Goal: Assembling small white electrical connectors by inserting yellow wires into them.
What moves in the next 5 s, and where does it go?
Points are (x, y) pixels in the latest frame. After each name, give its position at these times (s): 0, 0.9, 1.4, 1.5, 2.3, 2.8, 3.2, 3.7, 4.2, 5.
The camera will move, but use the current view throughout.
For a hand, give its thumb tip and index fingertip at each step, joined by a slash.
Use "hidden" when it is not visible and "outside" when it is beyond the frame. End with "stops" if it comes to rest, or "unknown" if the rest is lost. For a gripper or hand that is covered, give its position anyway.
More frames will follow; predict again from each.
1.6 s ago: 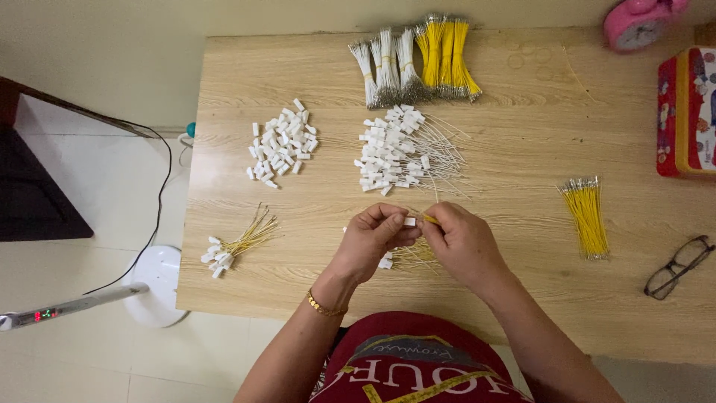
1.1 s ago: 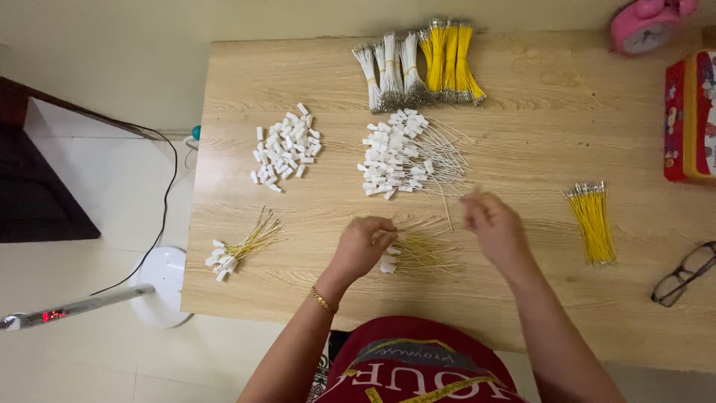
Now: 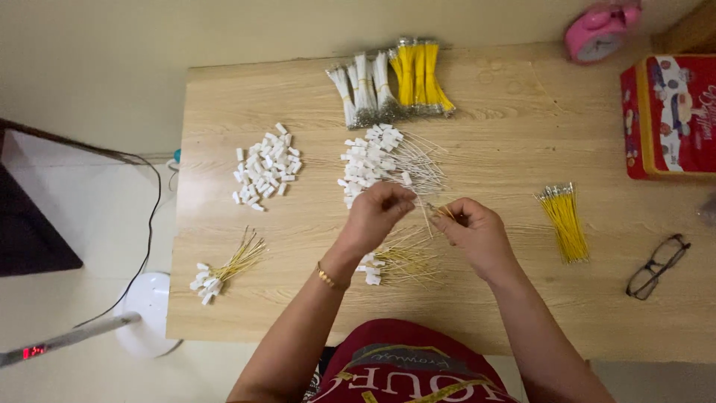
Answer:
small bunch of yellow wires: (447, 213) (424, 229) (428, 235) (425, 235) (428, 236) (426, 232) (413, 232) (404, 232) (405, 223) (471, 199)
white connector with wire: (416, 201) (395, 236) (391, 233) (393, 235) (392, 233) (392, 232) (394, 232) (385, 235) (389, 229) hidden
left hand: (412, 209)/(413, 201) (396, 237)/(397, 231) (385, 237)/(382, 218) (385, 238)/(380, 217) (383, 234)/(381, 215) (384, 232)/(380, 214) (386, 232)/(384, 220) (379, 235)/(378, 225) (382, 229)/(380, 220) (387, 208)/(389, 207)
right hand: (436, 221)/(442, 218) (406, 240)/(408, 232) (412, 243)/(413, 239) (414, 243)/(415, 242) (419, 244)/(419, 241) (417, 243)/(419, 241) (409, 238)/(412, 238) (400, 239)/(400, 239) (400, 229)/(404, 231) (463, 201)/(457, 203)

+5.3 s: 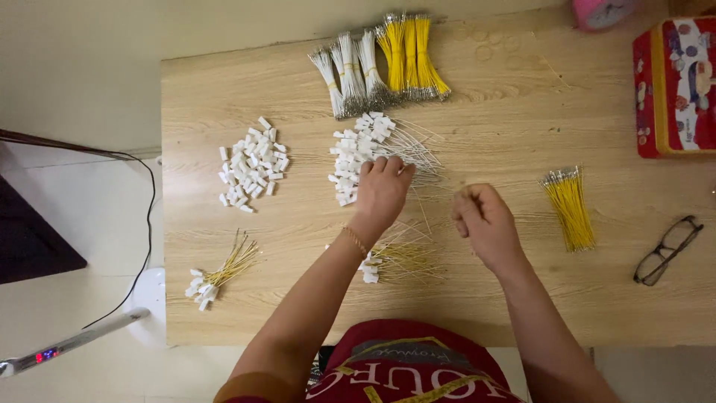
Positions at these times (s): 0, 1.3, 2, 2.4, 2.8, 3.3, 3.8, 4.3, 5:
small bunch of yellow wires: (468, 199) (411, 242) (405, 252) (406, 250) (403, 246) (405, 241) (469, 205) (444, 213) (445, 224)
left hand: (405, 174)/(411, 171) (381, 242)/(381, 229) (366, 251)/(372, 235) (370, 250)/(377, 237) (371, 245)/(378, 232) (380, 243)/(382, 237) (389, 223)/(394, 217) (374, 228)/(375, 224) (374, 205)/(373, 200)
right hand: (463, 195)/(459, 200) (398, 256)/(397, 247) (401, 259)/(402, 257) (407, 261)/(402, 256) (403, 256)/(402, 249) (402, 249)/(405, 246) (469, 211)/(469, 207) (433, 223)/(431, 217) (427, 231)/(427, 227)

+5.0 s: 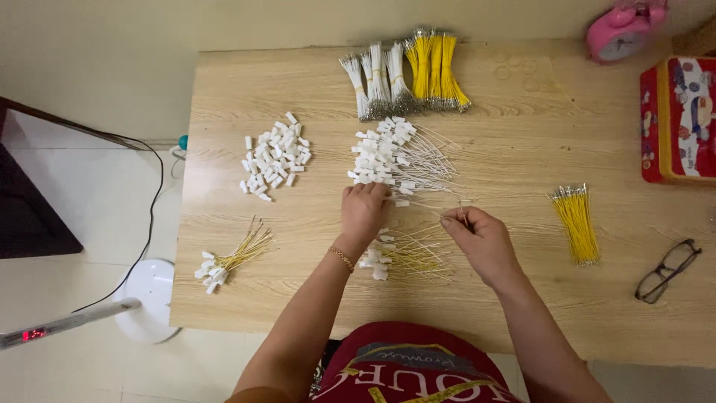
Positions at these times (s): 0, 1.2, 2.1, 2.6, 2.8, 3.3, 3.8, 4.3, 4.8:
small bunch of yellow wires: (463, 217) (440, 248) (412, 233) (461, 216) (457, 222) (448, 234) (447, 244) (578, 218) (570, 265)
white connector with wire: hidden hidden (375, 204) (381, 206) (379, 206) (400, 227) (410, 238) (488, 243) hidden
left hand: (388, 202)/(388, 196) (396, 248)/(395, 230) (394, 245)/(392, 232) (379, 215)/(375, 204) (377, 215)/(376, 205) (396, 233)/(406, 217) (405, 240)/(410, 236) (444, 235)/(443, 219) (475, 237)/(475, 233)
right hand: (445, 223)/(444, 219) (425, 253)/(425, 251) (414, 241)/(411, 241) (452, 214)/(456, 212) (437, 226)/(439, 226) (427, 236)/(425, 235) (427, 245)/(422, 242) (571, 215)/(563, 213) (556, 266)/(551, 263)

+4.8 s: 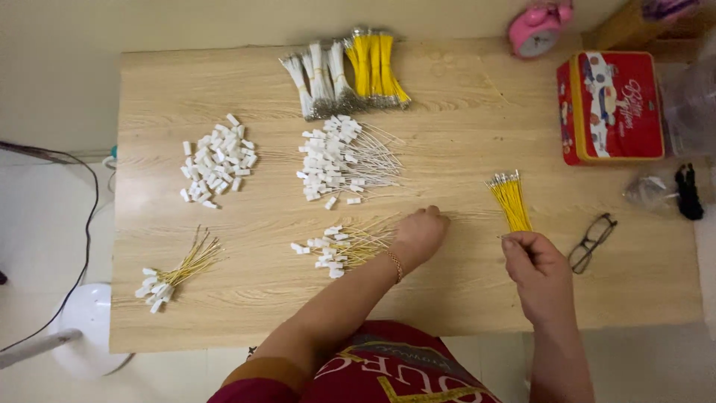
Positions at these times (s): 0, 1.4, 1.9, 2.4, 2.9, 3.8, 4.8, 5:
small bunch of yellow wires: (519, 243) (408, 279) (404, 264) hidden hidden hidden hidden hidden
white connector with wire: hidden (373, 272) (375, 258) (363, 255) hidden hidden hidden hidden
white connector with wire: (354, 200) (354, 200) (354, 200) (354, 200) (359, 215) (362, 258) (369, 260) (367, 254)
left hand: (436, 229)/(435, 226) (357, 267)/(361, 256) (363, 254)/(365, 249) (358, 241)/(352, 232) (359, 222)/(355, 214) (346, 251)/(352, 240) (357, 255)/(360, 246) (354, 250)/(357, 241)
right hand: (507, 245)/(503, 243) (396, 288)/(396, 282) (390, 269)/(392, 271) (379, 255)/(377, 255) (378, 250)/(368, 242) (389, 270)/(386, 270) (389, 263)/(390, 264) (384, 256)/(388, 257)

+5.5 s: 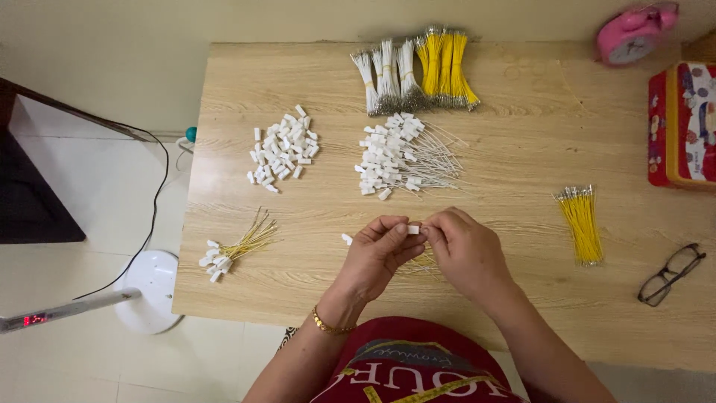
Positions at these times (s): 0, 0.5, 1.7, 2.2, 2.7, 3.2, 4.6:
white connector with wire: (413, 229) (389, 221) hidden hidden hidden hidden hidden
bunch of yellow-wired connectors: (416, 261) (416, 261) (400, 249) (374, 252) (236, 247) (228, 246) (228, 250)
left hand: (402, 227)/(404, 222) (387, 230)/(388, 223) (408, 276)/(405, 229) (379, 251)/(380, 242) (253, 252)/(255, 241) (237, 241)/(239, 225) (334, 245)/(324, 217)
right hand: (428, 230)/(429, 234) (403, 233)/(400, 233) (416, 278)/(420, 227) (444, 263)/(457, 231) (455, 266)/(465, 233) (464, 263)/(472, 231) (606, 220)/(606, 218)

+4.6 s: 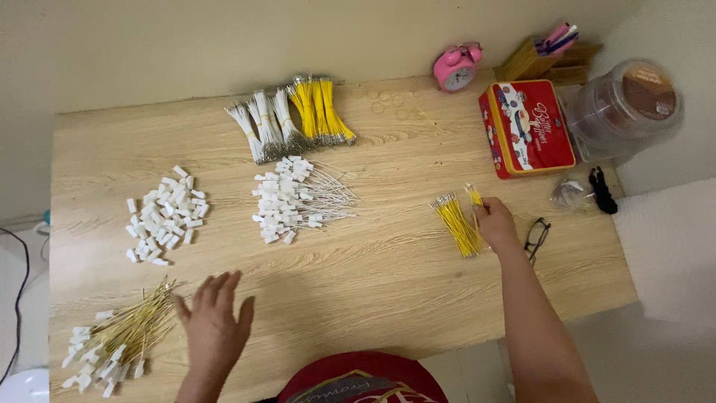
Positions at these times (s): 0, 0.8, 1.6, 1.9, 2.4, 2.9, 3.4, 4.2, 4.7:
thicker bunch of yellow wires: (477, 201) (443, 214) (363, 274) (369, 265) (351, 247) (330, 281) (333, 281) (355, 276) (355, 269)
white connector with wire: hidden hidden hidden hidden (298, 240) (307, 288) (306, 286) (319, 280) (327, 276)
left hand: (252, 300)/(235, 274) (315, 285)/(301, 258) (281, 245)/(280, 236) (311, 241)/(308, 234) (307, 242)/(309, 235) (300, 290)/(305, 285) (297, 291)/(303, 279) (301, 275)/(312, 267) (312, 272)/(320, 264)
right hand: (478, 208)/(479, 206) (444, 218)/(441, 221) (363, 284)/(359, 279) (363, 275)/(367, 278) (346, 251)/(351, 266) (327, 288)/(326, 292) (318, 293)/(321, 291) (342, 283)/(349, 294) (343, 277)/(345, 281)

